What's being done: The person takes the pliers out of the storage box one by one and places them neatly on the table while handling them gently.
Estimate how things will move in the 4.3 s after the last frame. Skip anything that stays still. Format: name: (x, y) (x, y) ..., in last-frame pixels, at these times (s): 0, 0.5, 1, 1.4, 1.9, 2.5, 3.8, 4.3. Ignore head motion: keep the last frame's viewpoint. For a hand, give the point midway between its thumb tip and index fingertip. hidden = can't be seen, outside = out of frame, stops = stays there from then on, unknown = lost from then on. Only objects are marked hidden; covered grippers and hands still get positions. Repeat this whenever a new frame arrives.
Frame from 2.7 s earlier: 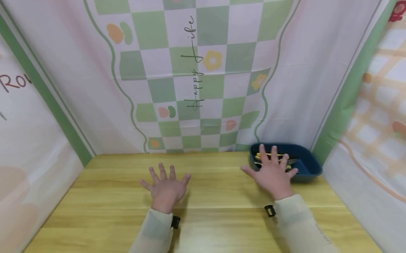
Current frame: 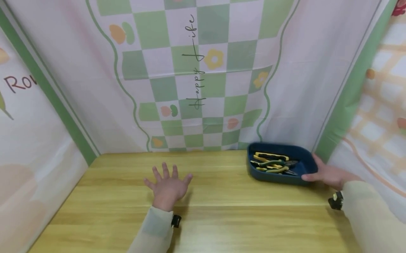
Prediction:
dark blue storage box: (282, 164) (276, 166) (269, 167) (265, 170) (257, 176) (247, 183) (231, 191) (231, 191)
left hand: (191, 170) (190, 171) (188, 170) (186, 170) (186, 167) (189, 161) (216, 184) (220, 190)
right hand: (316, 164) (311, 166) (304, 169) (300, 171) (293, 177) (284, 182) (267, 188) (267, 188)

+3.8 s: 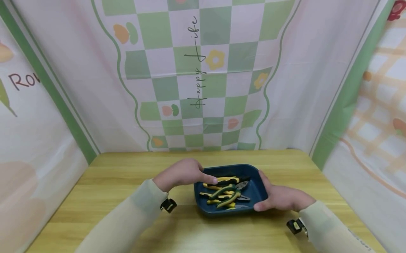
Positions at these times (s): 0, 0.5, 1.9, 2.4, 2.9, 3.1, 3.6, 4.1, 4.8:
green-handled pliers: (232, 191) (232, 191) (232, 191) (233, 192) (234, 193) (233, 195) (231, 189) (224, 177) (196, 163)
left hand: (216, 182) (220, 188) (224, 197) (226, 198) (231, 194) (231, 190) (226, 184) (218, 179) (192, 169)

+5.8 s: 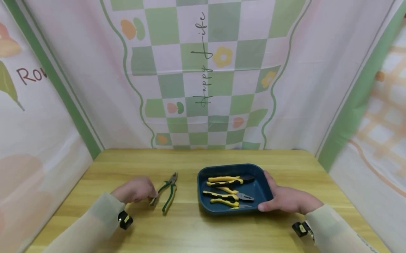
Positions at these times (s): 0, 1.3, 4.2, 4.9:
green-handled pliers: (168, 190) (170, 190) hidden (85, 202)
left hand: (162, 196) (180, 197) unknown

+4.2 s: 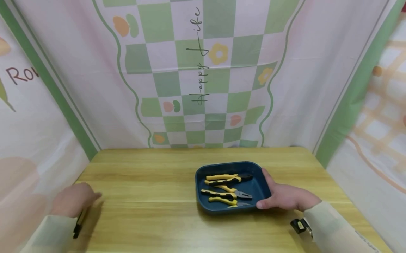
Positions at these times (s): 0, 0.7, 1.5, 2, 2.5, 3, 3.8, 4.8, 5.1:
yellow and black pliers with dark jaws: (227, 179) (227, 179) (227, 179) (227, 179) (235, 177) (237, 177) (243, 176) (241, 179) (240, 170)

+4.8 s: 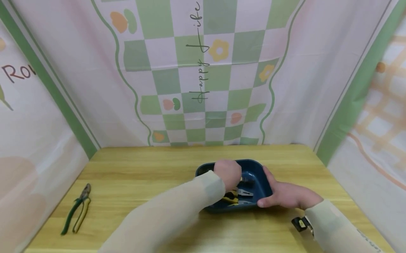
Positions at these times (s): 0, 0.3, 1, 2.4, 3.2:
yellow and black pliers with dark jaws: (242, 179) (241, 169) (237, 160) (170, 168) hidden
left hand: (241, 181) (239, 173) (234, 159) (172, 171) unknown

